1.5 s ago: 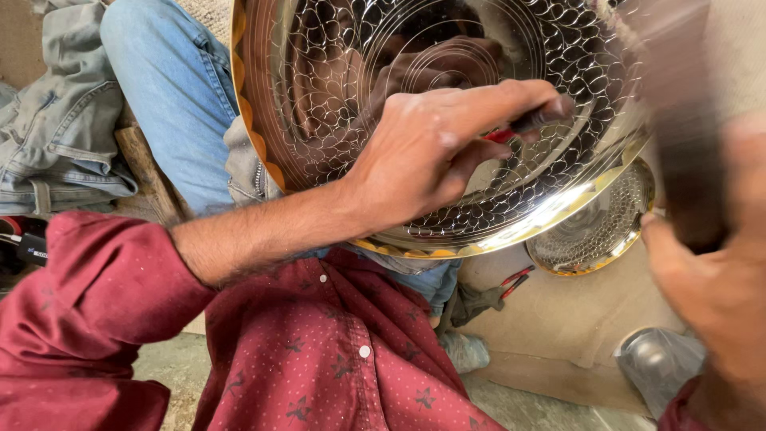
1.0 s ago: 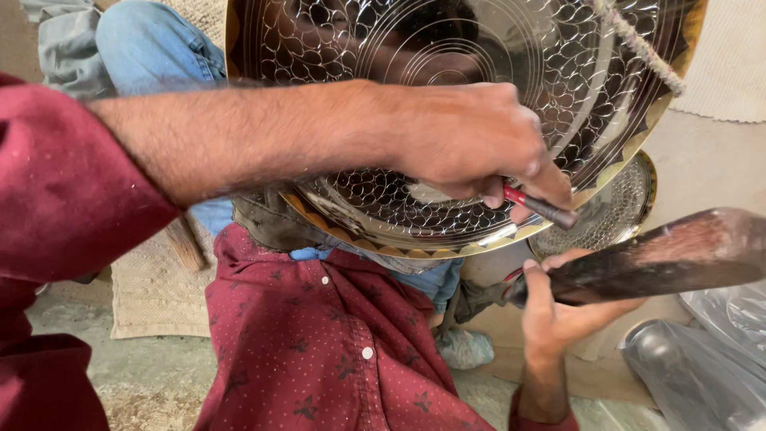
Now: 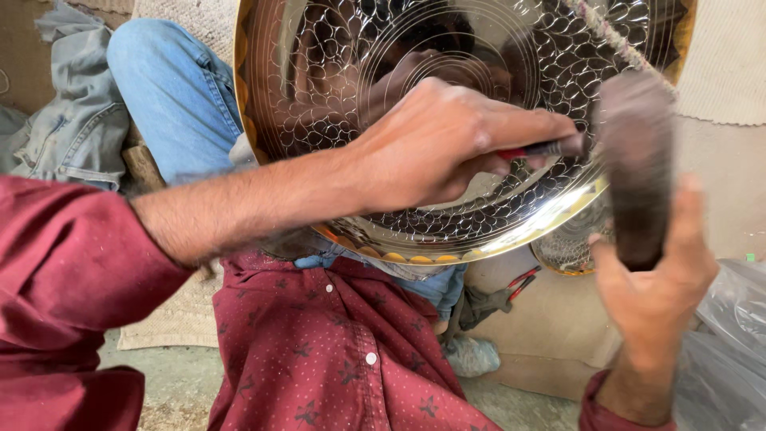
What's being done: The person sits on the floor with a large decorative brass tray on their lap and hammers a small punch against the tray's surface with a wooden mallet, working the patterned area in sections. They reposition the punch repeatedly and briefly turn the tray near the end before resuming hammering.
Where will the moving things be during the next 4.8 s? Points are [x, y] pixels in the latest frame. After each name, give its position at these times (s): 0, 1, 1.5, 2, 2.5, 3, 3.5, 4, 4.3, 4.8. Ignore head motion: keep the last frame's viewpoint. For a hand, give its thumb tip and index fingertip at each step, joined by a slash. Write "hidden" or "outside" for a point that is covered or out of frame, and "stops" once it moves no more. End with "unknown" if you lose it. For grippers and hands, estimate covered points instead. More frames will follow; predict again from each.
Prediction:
small red-banded metal punch: [539, 148] [535, 200] [517, 228] [542, 175] [516, 128] [527, 191] [497, 237] [525, 204] [526, 172] [468, 130]
dark wooden mallet stick: [637, 171] [646, 246] [578, 258] [674, 243] [690, 144] [604, 217] [591, 307] [647, 270] [653, 209] [602, 138]
left hand: [503, 165]/[576, 116] [498, 202]/[576, 190] [491, 223]/[549, 243] [489, 190]/[575, 160] [485, 152]/[532, 105] [488, 193]/[572, 187] [464, 233]/[509, 261] [467, 198]/[528, 192] [488, 179]/[556, 164] [458, 150]/[480, 103]
right hand: [598, 235]/[703, 195] [543, 270]/[660, 261] [510, 269]/[594, 277] [574, 263]/[711, 261] [614, 223]/[697, 162] [548, 269]/[661, 247] [503, 273]/[583, 283] [553, 267]/[697, 289] [554, 251]/[672, 221] [625, 229]/[685, 159]

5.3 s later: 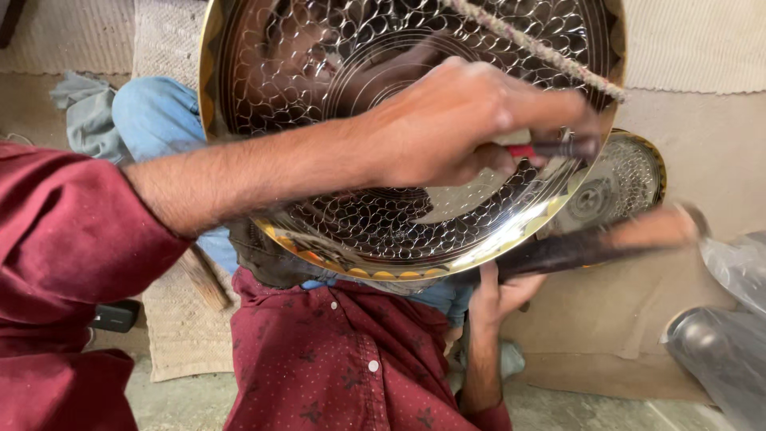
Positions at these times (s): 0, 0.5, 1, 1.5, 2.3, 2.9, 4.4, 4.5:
small red-banded metal punch: [551, 150] [539, 201] [552, 130] [505, 103] [544, 170] [517, 211] [502, 113] [522, 133]
dark wooden mallet stick: [592, 245] [626, 337] [639, 166] [716, 121] [625, 193] [577, 269] [647, 131] [661, 133]
left hand: [513, 169]/[602, 119] [494, 204]/[582, 217] [507, 146]/[585, 96] [481, 132]/[512, 67] [495, 166]/[603, 152] [489, 201]/[564, 234] [495, 145]/[518, 89] [502, 159]/[545, 102]
right hand: [487, 257]/[556, 248] [540, 286]/[649, 332] [608, 239]/[717, 201] [654, 196]/[662, 167] [574, 248]/[689, 217] [503, 268]/[599, 289] [622, 214]/[706, 134] [628, 212]/[724, 150]

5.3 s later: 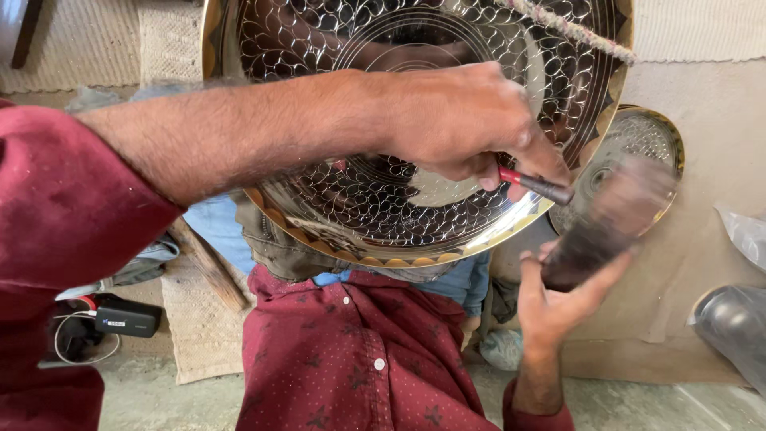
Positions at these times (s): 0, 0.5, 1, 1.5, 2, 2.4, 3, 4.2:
small red-banded metal punch: [534, 184] [520, 209] [534, 165] [502, 103] [471, 102] [529, 141] [520, 201] [524, 178]
dark wooden mallet stick: [608, 224] [630, 320] [592, 204] [701, 144] [601, 114] [696, 244] [579, 227] [639, 238]
left hand: [490, 192]/[580, 195] [483, 202]/[552, 232] [474, 167]/[565, 154] [468, 131]/[509, 73] [474, 124]/[479, 68] [485, 157]/[551, 121] [486, 201]/[563, 216] [459, 171]/[555, 161]
right hand: [527, 258]/[629, 249] [529, 251]/[568, 259] [543, 241]/[645, 234] [639, 187]/[695, 125] [648, 201]/[682, 131] [618, 235]/[750, 208] [520, 256]/[605, 233] [533, 239]/[641, 236]

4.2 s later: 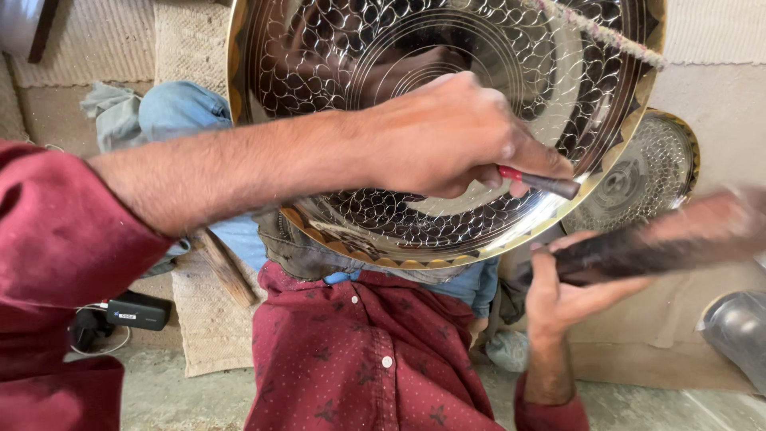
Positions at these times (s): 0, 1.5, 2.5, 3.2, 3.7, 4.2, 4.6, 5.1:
small red-banded metal punch: [539, 181] [532, 156] [519, 209] [521, 199] [526, 162] [521, 186] [522, 190] [141, 116]
dark wooden mallet stick: [652, 243] [700, 188] [571, 278] [590, 247] [612, 194] [654, 297] [573, 248] [530, 372]
left hand: [471, 172]/[571, 164] [483, 165]/[566, 135] [487, 206]/[537, 237] [473, 193]/[554, 207] [461, 168]/[555, 149] [469, 196]/[550, 183] [491, 189]/[554, 204] [197, 112]/[143, 79]
right hand: [543, 241]/[655, 241] [619, 244]/[744, 229] [511, 257]/[591, 266] [526, 263]/[614, 271] [557, 251]/[650, 216] [572, 268]/[710, 302] [507, 266]/[600, 268] [634, 327]/[721, 355]

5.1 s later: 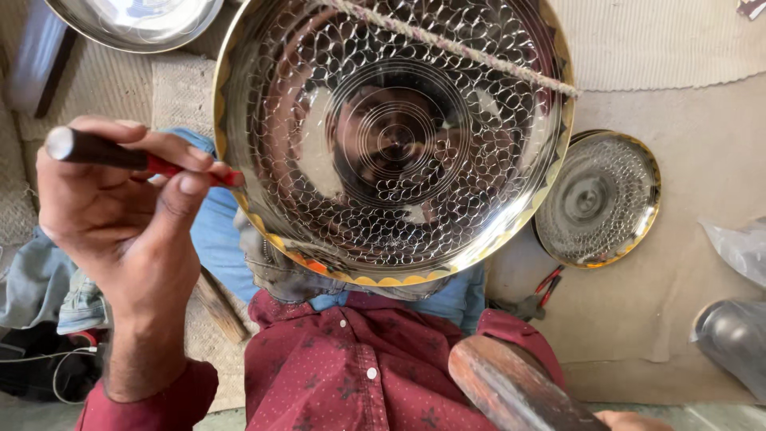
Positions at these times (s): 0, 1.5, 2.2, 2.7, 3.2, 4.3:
large gold-rimmed patterned metal tray: [394, 126] [403, 117] stops
small red-banded metal punch: [138, 159] [225, 117] [260, 178] [266, 197] [384, 154] [445, 119]
dark wooden mallet stick: [521, 389] [689, 65] [699, 64] [691, 84] [646, 229] [644, 211]
left hand: [188, 153]/[140, 127] [246, 114]/[219, 144] [265, 175]/[248, 200] [269, 193]/[252, 214] [383, 166]/[387, 134] [439, 150]/[457, 93]
right hand: [612, 334]/[699, 357] [560, 125]/[651, 70] [568, 119]/[655, 71] [578, 120]/[666, 72] [542, 209]/[593, 194] [532, 249]/[582, 210]

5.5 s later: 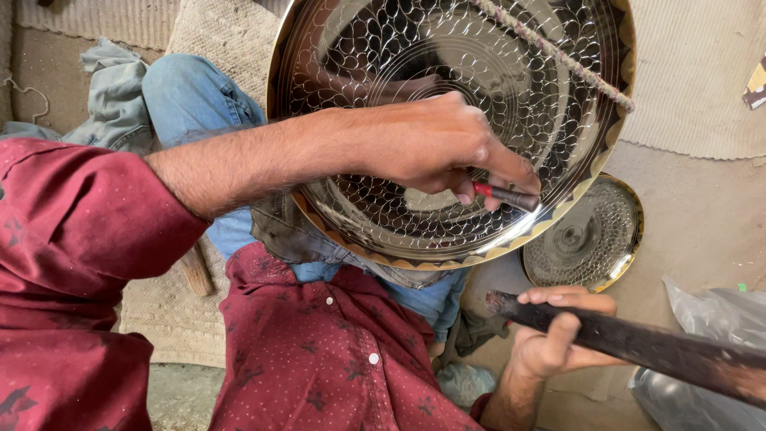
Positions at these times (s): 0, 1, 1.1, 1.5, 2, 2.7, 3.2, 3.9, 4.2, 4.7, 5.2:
small red-banded metal punch: [506, 195] [486, 151] [462, 138] [432, 136] [449, 126] [486, 155] [499, 211] [519, 199] [505, 222] [515, 174] [461, 125]
dark wooden mallet stick: [634, 345] [659, 158] [551, 158] [543, 133] [715, 119] [695, 211] [615, 248] [556, 276] [619, 338] [634, 234] [694, 200]
left hand: [466, 207]/[541, 186] [458, 168]/[494, 128] [445, 158]/[475, 113] [434, 151]/[434, 108] [445, 152]/[451, 99] [467, 174]/[506, 123] [470, 216]/[534, 206] [485, 206]/[552, 209] [477, 216]/[538, 237] [471, 174]/[544, 158] [446, 149]/[464, 104]
right hand: [569, 309]/[672, 332] [562, 239]/[622, 175] [591, 230]/[630, 164] [606, 208]/[591, 119] [624, 210]/[664, 131] [612, 226]/[679, 173] [528, 277]/[622, 259] [498, 280]/[569, 286] [531, 284]/[632, 328] [551, 259]/[636, 235] [632, 211]/[654, 199]

